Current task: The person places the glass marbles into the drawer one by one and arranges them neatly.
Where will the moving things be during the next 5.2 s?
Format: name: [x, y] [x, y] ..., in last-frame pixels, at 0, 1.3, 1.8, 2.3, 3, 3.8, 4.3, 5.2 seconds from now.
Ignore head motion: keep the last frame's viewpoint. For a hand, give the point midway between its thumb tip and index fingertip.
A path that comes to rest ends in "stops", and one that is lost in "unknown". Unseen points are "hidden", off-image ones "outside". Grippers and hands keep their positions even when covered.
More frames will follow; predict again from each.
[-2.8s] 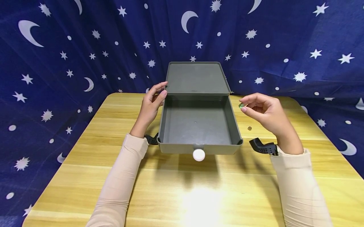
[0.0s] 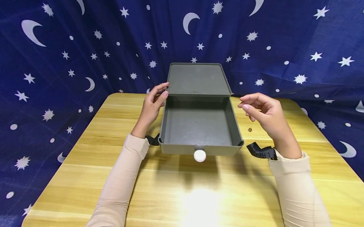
right hand: [248, 104] [252, 108] [253, 111] [253, 113] [253, 118] [254, 123] [253, 126] [254, 129]

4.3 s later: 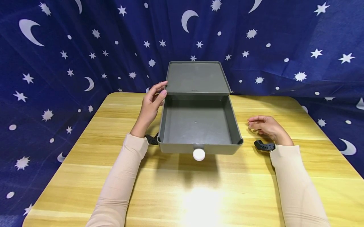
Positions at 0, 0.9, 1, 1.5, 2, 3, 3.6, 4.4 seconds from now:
brown glass marble: [250, 128] [249, 127] [249, 127] [249, 125] [250, 120] [247, 114] [245, 111] [244, 108]
right hand: [253, 124] [253, 127] [253, 127] [253, 126] [255, 121] [251, 115] [251, 112] [250, 109]

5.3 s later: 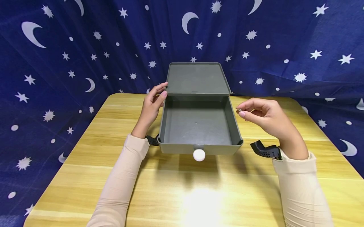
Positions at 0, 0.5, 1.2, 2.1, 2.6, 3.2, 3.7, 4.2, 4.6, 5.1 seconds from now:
brown glass marble: [238, 111] [235, 114] [228, 118] hidden hidden hidden hidden hidden hidden hidden
right hand: [245, 113] [241, 115] [233, 120] [230, 123] [235, 130] [229, 146] [224, 159] [214, 168] [210, 168] [206, 167]

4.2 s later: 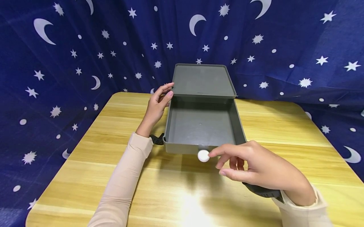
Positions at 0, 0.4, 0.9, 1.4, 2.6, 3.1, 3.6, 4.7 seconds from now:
gray drawer with white knob: [204, 125] [204, 125] [204, 125] [205, 125] [204, 118] [204, 116] [204, 112] [202, 104]
right hand: [220, 168] [216, 169] [213, 167] [214, 165] [209, 142] [209, 135] [208, 127] [205, 109]

